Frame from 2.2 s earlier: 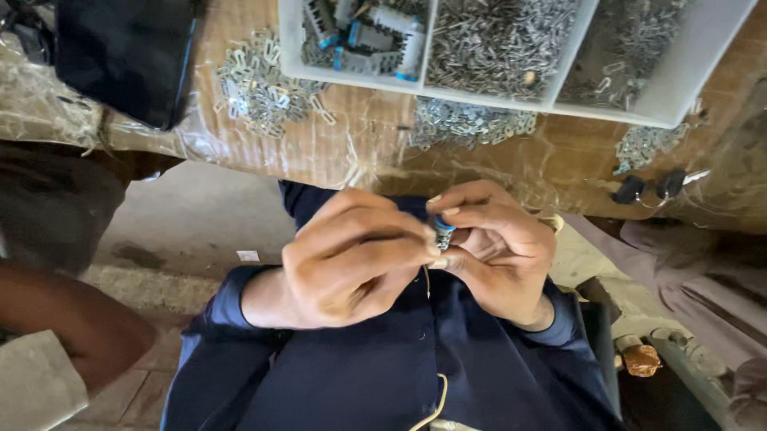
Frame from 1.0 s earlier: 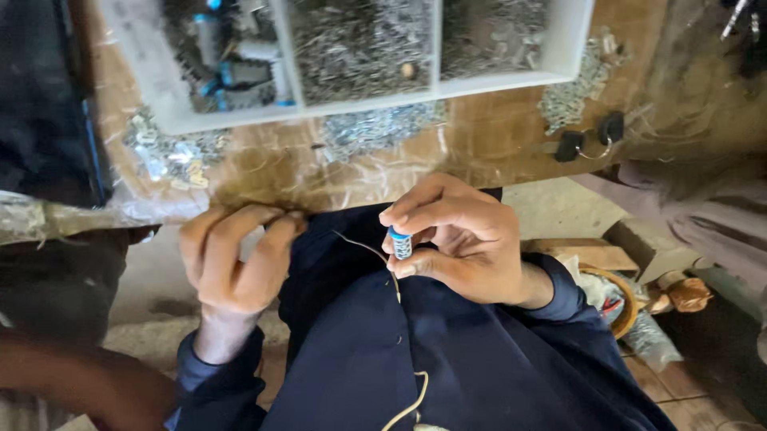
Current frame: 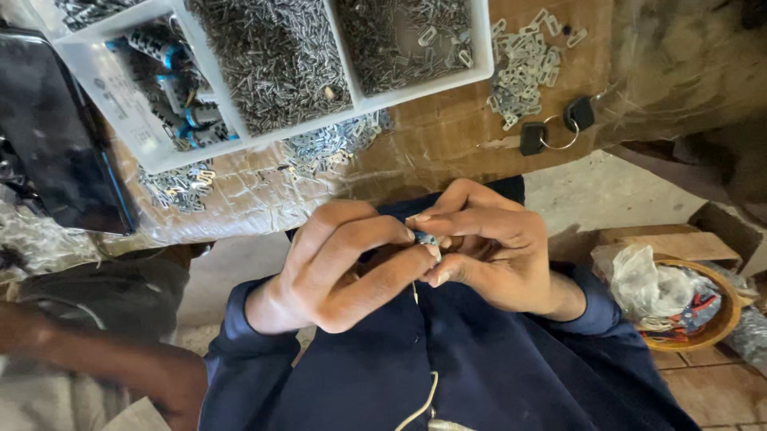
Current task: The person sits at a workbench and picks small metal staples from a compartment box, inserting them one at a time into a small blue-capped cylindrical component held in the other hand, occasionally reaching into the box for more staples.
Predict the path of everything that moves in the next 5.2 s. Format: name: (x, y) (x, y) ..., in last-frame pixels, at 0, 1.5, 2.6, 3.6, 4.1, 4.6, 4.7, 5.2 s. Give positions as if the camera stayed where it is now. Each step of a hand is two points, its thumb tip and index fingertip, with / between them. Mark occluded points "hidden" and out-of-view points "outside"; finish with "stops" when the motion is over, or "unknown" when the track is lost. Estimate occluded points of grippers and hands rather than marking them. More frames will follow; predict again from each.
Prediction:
blue-capped lock cylinder: (428, 244) (436, 230) (396, 265) (411, 237) (410, 252) (401, 245) (405, 245) (604, 229)
left hand: (419, 250)/(426, 241) (417, 257)/(413, 242) (377, 280)/(363, 243) (382, 265)/(382, 254) (347, 225)/(319, 200) (386, 256)/(367, 254) (393, 262)/(379, 257) (505, 210)/(541, 168)
right hand: (442, 270)/(423, 225) (442, 258)/(438, 216) (407, 284)/(390, 252) (419, 261)/(412, 219) (417, 274)/(405, 233) (410, 268)/(400, 228) (417, 265)/(405, 229) (633, 245)/(633, 206)

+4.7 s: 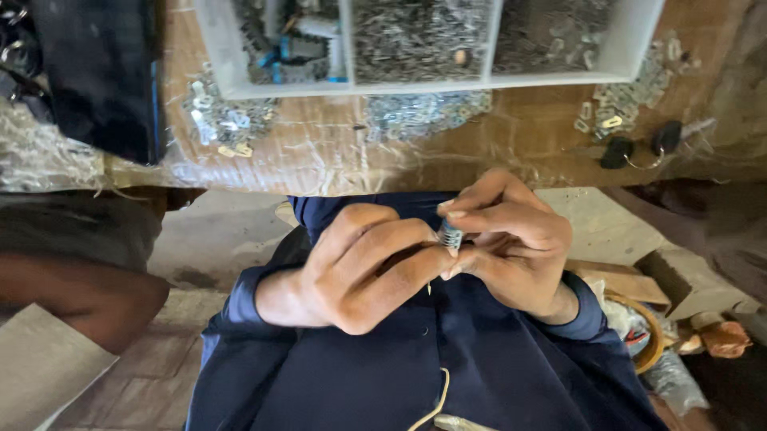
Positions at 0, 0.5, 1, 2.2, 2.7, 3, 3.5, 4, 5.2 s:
blue-capped lock cylinder: (451, 236) (644, 254) (434, 235) (452, 230) hidden hidden hidden hidden hidden
blue-capped lock cylinder: (273, 17) (273, 17) (273, 17) (273, 17) outside outside (473, 5) outside outside
black-headed keys on a ring: (642, 150) (642, 150) (383, 260) (403, 262) hidden hidden hidden hidden hidden
left hand: (440, 251)/(438, 242) (571, 219)/(637, 183) (415, 262)/(393, 237) (390, 254)/(412, 247) outside (408, 35)/(406, 0) (371, 24)/outside (424, 25)/outside (418, 15)/outside
right hand: (458, 258)/(454, 219) (671, 273)/(677, 237) (451, 242)/(446, 224) (458, 245)/(473, 191) outside outside (482, 18)/outside outside outside

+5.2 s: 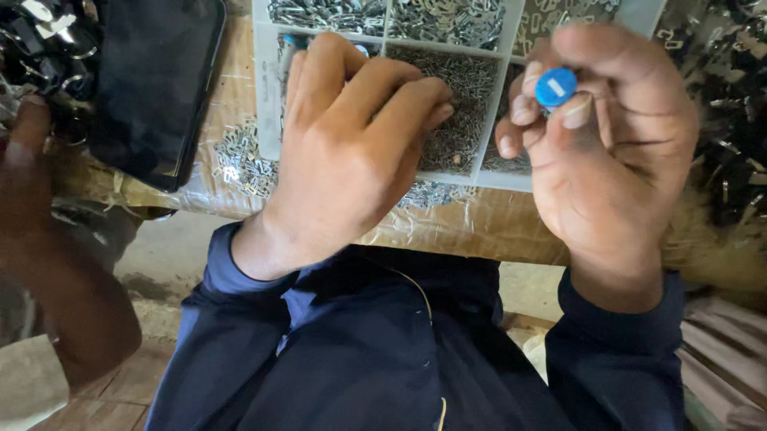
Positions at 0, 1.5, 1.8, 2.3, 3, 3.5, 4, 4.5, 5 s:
blue-capped lock cylinder: (556, 90) (480, 139) (478, 141) (469, 136) (494, 113) (484, 130) (482, 141) (477, 135) (465, 142)
left hand: (428, 117)/(436, 93) (460, 140)/(457, 118) (463, 148)/(447, 130) (456, 147)/(448, 130) (448, 131)/(436, 102) (450, 140)/(446, 119) (449, 158)/(440, 143) (440, 149)/(422, 136) (454, 161)/(427, 148)
right hand: (564, 109)/(552, 84) (481, 148)/(498, 107) (479, 150)/(494, 121) (475, 150)/(484, 134) (482, 127)/(511, 81) (484, 136)/(504, 97) (480, 153)/(503, 114) (481, 143)/(498, 107) (468, 153)/(483, 127)

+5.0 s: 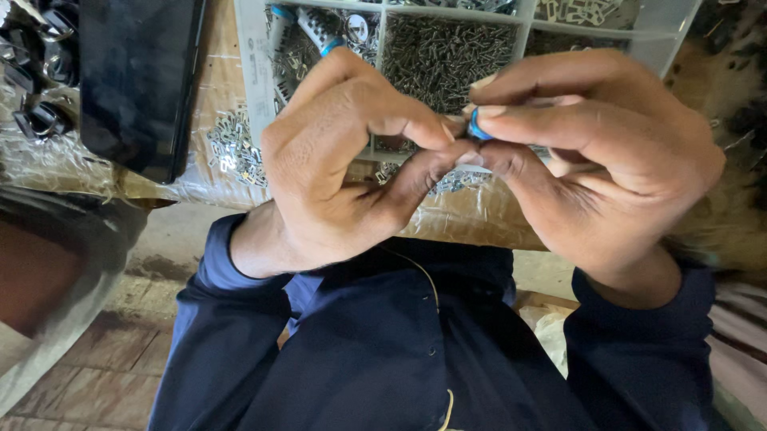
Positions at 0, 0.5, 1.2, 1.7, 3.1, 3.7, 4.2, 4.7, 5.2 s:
blue-capped lock cylinder: (478, 125) (512, 89) (492, 114) (516, 94) (496, 116) (521, 89) (497, 112) (496, 131) (507, 117)
left hand: (466, 147)/(434, 134) (453, 110)/(459, 80) (458, 125)/(449, 110) (453, 113)/(458, 88) (460, 140)/(446, 118) (472, 96)/(459, 84) (471, 124)/(439, 95) (465, 129)/(431, 109) (446, 130)/(425, 121)
right hand: (481, 136)/(499, 108) (502, 103)/(534, 53) (493, 125)/(521, 86) (503, 115)/(543, 57) (485, 135)/(522, 97) (509, 114)/(550, 49) (492, 130)/(525, 92) (485, 137)/(530, 106) (499, 128)/(548, 79)

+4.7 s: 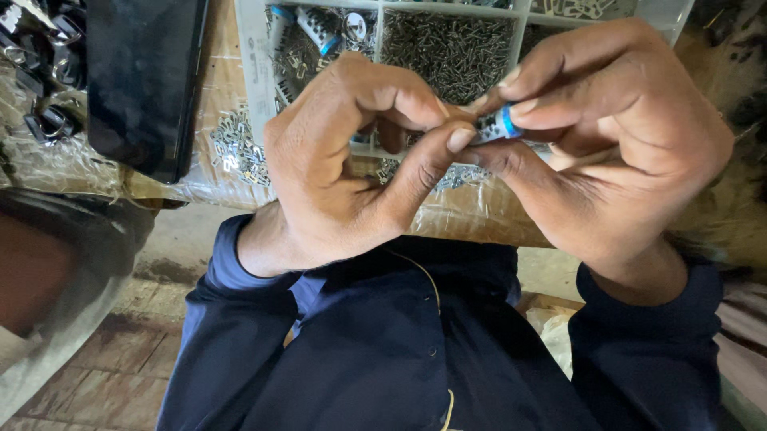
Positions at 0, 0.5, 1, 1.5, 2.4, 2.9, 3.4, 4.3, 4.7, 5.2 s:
blue-capped lock cylinder: (495, 126) (506, 111) (588, 252) (500, 287) (642, 229) (669, 249) (610, 273) (458, 271) (444, 274) (427, 277)
black-headed keys on a ring: hidden hidden hidden hidden (616, 228) (592, 218) stops
left hand: (464, 124)/(429, 104) (444, 124)/(423, 114) (422, 193)/(432, 174) (541, 121)/(547, 113) (520, 230)/(552, 208) (507, 289)/(550, 272) (476, 236)/(518, 199) (429, 279)/(436, 279) (410, 313)/(413, 294) (364, 219)/(327, 168)
right hand: (485, 132)/(529, 100) (499, 123)/(547, 73) (569, 254)/(625, 234) (485, 298)/(512, 277) (611, 238)/(671, 226) (636, 255)/(699, 245) (584, 285)/(634, 270) (450, 290)/(470, 252) (437, 303)/(431, 278) (424, 289)/(429, 259)

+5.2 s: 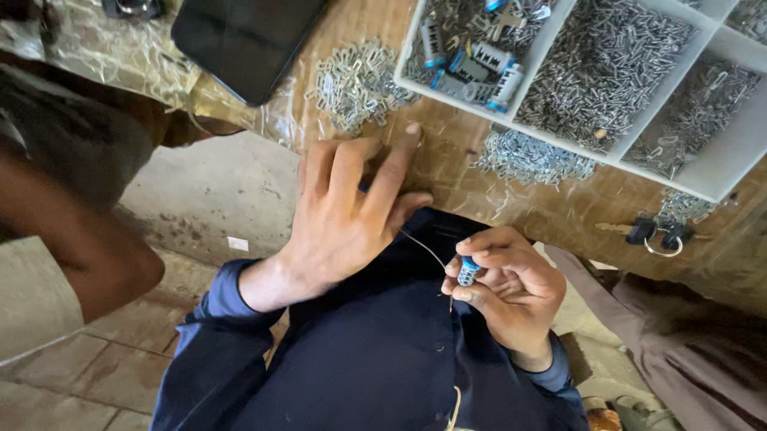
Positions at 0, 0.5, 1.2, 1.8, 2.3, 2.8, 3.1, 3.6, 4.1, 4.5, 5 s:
blue-capped lock cylinder: (467, 271) (485, 272) (492, 271) (564, 301) (570, 300) (506, 284) (498, 277) (478, 257) (454, 269) stops
left hand: (422, 199)/(412, 135) (378, 143)/(402, 123) (494, 265)/(506, 267) (553, 251)/(600, 229) (572, 249)/(626, 222) (483, 263)/(489, 263) (497, 270)/(508, 273) (456, 268)/(481, 266) (429, 281)/(448, 284) (419, 279)/(435, 280) (391, 180)/(388, 141)
right hand: (458, 283)/(478, 252) (474, 287)/(498, 256) (482, 291)/(504, 257) (545, 314)/(579, 293) (551, 309)/(587, 296) (495, 301)/(523, 272) (484, 296)/(513, 262) (464, 282)/(485, 250) (453, 293)/(461, 256) (438, 294)/(449, 259) (443, 286)/(456, 251)

